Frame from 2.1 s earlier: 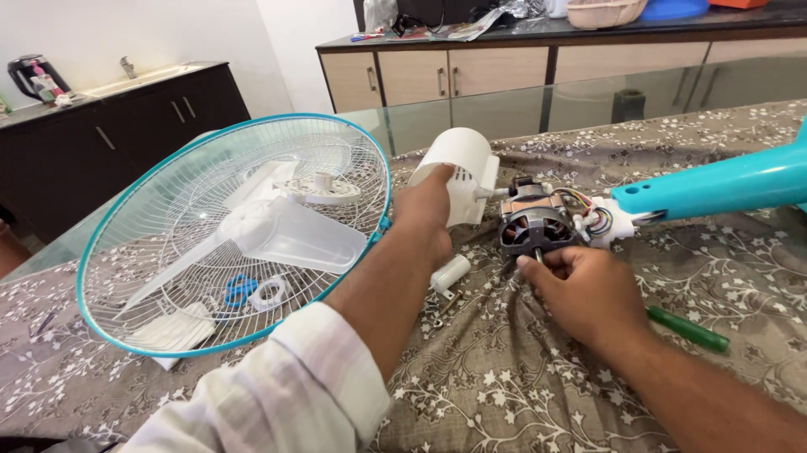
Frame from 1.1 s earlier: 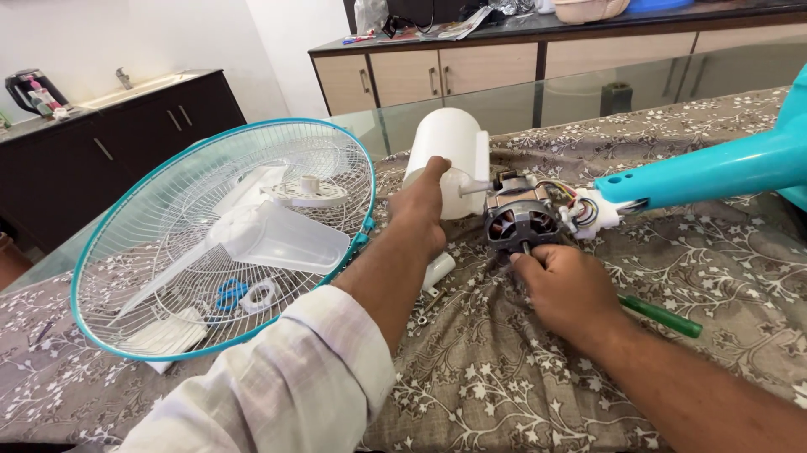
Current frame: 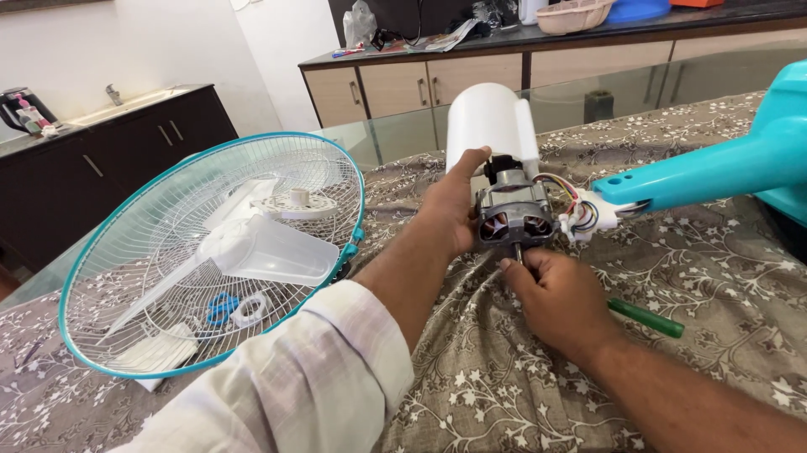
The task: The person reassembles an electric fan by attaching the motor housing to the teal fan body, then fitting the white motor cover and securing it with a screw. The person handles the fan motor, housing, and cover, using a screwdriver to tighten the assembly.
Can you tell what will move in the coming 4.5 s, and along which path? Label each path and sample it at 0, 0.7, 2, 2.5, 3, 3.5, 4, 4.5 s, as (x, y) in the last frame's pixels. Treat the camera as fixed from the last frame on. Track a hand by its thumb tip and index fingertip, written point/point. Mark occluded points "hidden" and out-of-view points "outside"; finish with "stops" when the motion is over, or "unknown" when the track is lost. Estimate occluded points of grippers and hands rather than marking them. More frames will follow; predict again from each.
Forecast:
white cylindrical motor housing: (489, 128) (481, 157) (505, 176) (505, 182) (519, 186) (520, 181) (507, 198) (519, 207)
fan motor with shaft: (514, 211) (523, 215) (531, 232) (530, 230) (531, 232) (532, 229) (510, 243) (520, 246)
left hand: (487, 149)/(488, 175) (502, 180)/(511, 197) (497, 204)/(471, 187) (490, 200)/(482, 189) (496, 197)/(528, 220) (497, 199)/(528, 230) (475, 170)/(498, 183) (487, 177)/(528, 197)
right hand: (506, 263)/(513, 285) (511, 263)/(517, 282) (517, 264)/(522, 291) (516, 267)/(517, 285) (511, 271)/(520, 293) (518, 267)/(510, 279) (499, 285)/(502, 297) (511, 275)/(504, 293)

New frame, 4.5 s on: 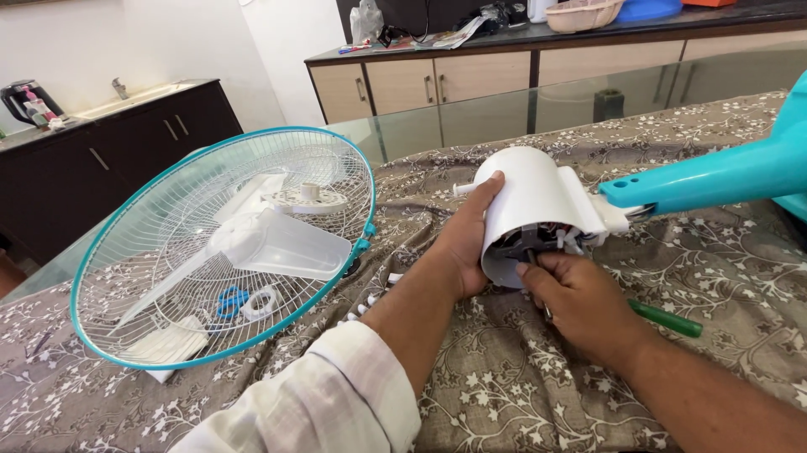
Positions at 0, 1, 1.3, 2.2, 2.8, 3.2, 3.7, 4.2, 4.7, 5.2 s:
white cylindrical motor housing: (532, 201) (510, 196) (500, 201) (485, 218) stops
fan motor with shaft: (531, 242) (526, 235) (520, 240) (511, 251) stops
white perforated round motor cover: (309, 199) (309, 199) (309, 199) (309, 199) (331, 173) (347, 156) (500, 162) (563, 244) (607, 307) (611, 328)
green screwdriver: (666, 318) (666, 318) (666, 318) (666, 318) (666, 318) (666, 318) (685, 302) (696, 294) (703, 288) (609, 289)
left hand: (499, 173)/(538, 193) (479, 211)/(501, 223) (470, 220)/(487, 228) (357, 175)/(353, 182) (292, 134)/(308, 166) (314, 130)/(330, 143) (450, 160)/(442, 166) (501, 247)/(509, 231) (555, 283)/(544, 251) (597, 314)/(596, 303)
right hand: (522, 270)/(514, 288) (511, 268)/(519, 288) (507, 277)/(531, 300) (544, 253)/(562, 274) (599, 235)/(611, 251) (622, 252)/(636, 271) (618, 270)/(636, 259) (634, 289)/(636, 273) (720, 250)/(714, 243) (645, 265)/(644, 260)

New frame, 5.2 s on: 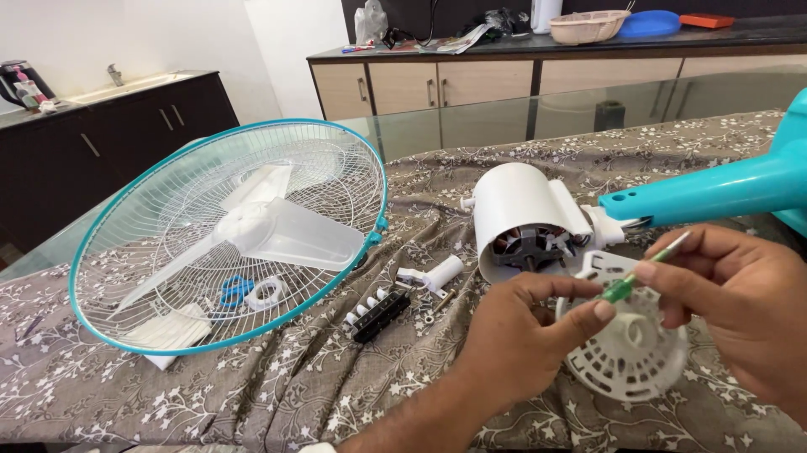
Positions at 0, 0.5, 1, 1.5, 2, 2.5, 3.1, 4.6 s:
white perforated round motor cover: (623, 330) (623, 330) (660, 283) (653, 285) (653, 285) (659, 319) (559, 276) (553, 299)
green screwdriver: (624, 287) (573, 271) (431, 238) (420, 249) (411, 259) (401, 268) stops
left hand: (604, 315)/(601, 304) (559, 291)/(568, 296) (436, 256)/(444, 260) (415, 246)/(422, 248) (405, 236)/(396, 248) (553, 344)/(540, 258) (510, 276)/(523, 271) (521, 295)/(519, 285)
right hand: (647, 270)/(646, 265) (660, 272)/(649, 261) (708, 268)/(677, 260) (705, 268)/(677, 264) (707, 265)/(679, 263) (686, 279)/(664, 261) (663, 270)/(651, 304) (573, 329)/(582, 314)

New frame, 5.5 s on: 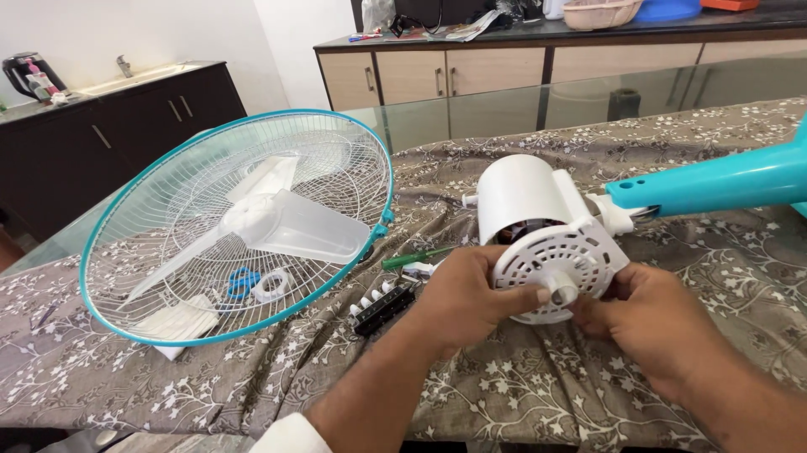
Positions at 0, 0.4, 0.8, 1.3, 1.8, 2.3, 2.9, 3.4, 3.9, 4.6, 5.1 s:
white cylindrical motor housing: (523, 194) (523, 194) (525, 190) (540, 178) (552, 172) (538, 178) (544, 175) (541, 159) (538, 161) (535, 168) (533, 169)
fan motor with shaft: (523, 230) (523, 230) (523, 230) (544, 202) hidden hidden hidden hidden hidden hidden hidden
teal fan body: (736, 179) (736, 179) (736, 179) (736, 179) (783, 127) (757, 122) (769, 121) (753, 120) (756, 122) (768, 117) (753, 123)
white perforated round motor cover: (559, 272) (559, 270) (557, 269) (556, 254) (586, 227) (591, 209) (593, 215) (582, 205) (579, 209) (567, 218) (567, 220)
left hand: (544, 298)/(539, 277) (536, 280)/(490, 226) (552, 273)/(474, 202) (565, 237)/(520, 171) (568, 225)/(521, 194) (562, 221)/(516, 203) (570, 226)/(506, 189) (561, 214)/(525, 176) (558, 215)/(506, 180) (552, 210)/(493, 187) (554, 212)/(501, 186)
right hand: (571, 301)/(571, 288) (567, 301)/(565, 288) (574, 290)/(570, 282) (572, 264)/(574, 261) (605, 232)/(614, 223) (620, 198)/(623, 193) (621, 206)/(615, 191) (615, 193)/(613, 177) (609, 202)/(606, 167) (600, 158)/(598, 160) (598, 157)/(634, 158)

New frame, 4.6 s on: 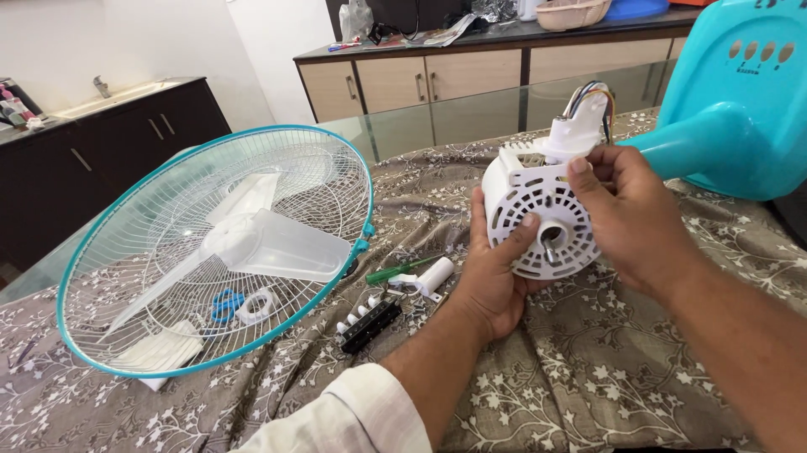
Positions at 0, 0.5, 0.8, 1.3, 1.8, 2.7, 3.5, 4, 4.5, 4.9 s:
white cylindrical motor housing: (507, 180) (507, 180) (506, 182) (493, 174) (523, 178) (519, 177) (521, 173) (518, 176) (525, 179) (528, 170)
fan motor with shaft: hidden hidden hidden hidden hidden (553, 194) (545, 204) (538, 205) hidden hidden
teal fan body: (731, 121) (720, 126) (722, 128) (714, 127) (733, 124) (719, 133) stops
white perforated round motor cover: (549, 224) (548, 226) (550, 229) (528, 216) (561, 235) (559, 248) (560, 254) (556, 255) (563, 248) (563, 243)
left hand: (531, 218)/(474, 195) (534, 220)/(482, 194) (525, 216)/(485, 195) (492, 204)/(531, 200) (533, 217)/(504, 193) (526, 199)/(514, 200) (525, 186)/(519, 182) (521, 189)/(567, 206) (552, 215)/(529, 170) (554, 208)/(540, 182)
right hand: (576, 163)/(575, 163) (574, 162)/(612, 160) (578, 162)/(571, 150) (551, 199)/(554, 161) (589, 211)/(580, 172) (587, 229)/(586, 180) (591, 217)/(576, 183) (593, 218)/(578, 186) (604, 213)/(578, 192) (603, 210)/(574, 185)

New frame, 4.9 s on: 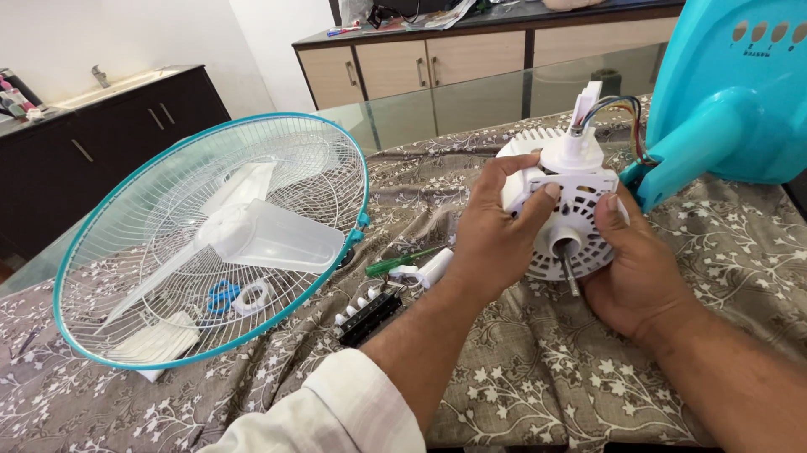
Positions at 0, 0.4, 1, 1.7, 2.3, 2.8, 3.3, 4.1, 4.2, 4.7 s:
white cylindrical motor housing: (527, 151) (525, 152) (523, 172) (518, 168) (512, 163) stops
fan motor with shaft: hidden hidden (546, 180) (543, 173) (528, 169) stops
left hand: (554, 191)/(540, 164) (548, 194)/(540, 162) (554, 226)/(505, 173) (554, 224)/(511, 171) (537, 215)/(496, 171) (542, 221)/(502, 169) (544, 219)/(504, 169) (541, 222)/(498, 169) stops
right hand: (606, 193)/(576, 167) (612, 191)/(579, 165) (600, 197)/(589, 188) (595, 188)/(592, 196) (576, 186)/(586, 185) (597, 189)/(605, 174) (594, 193)/(601, 178) (603, 191)/(602, 186) (603, 194)/(599, 186) (587, 186)/(576, 167)

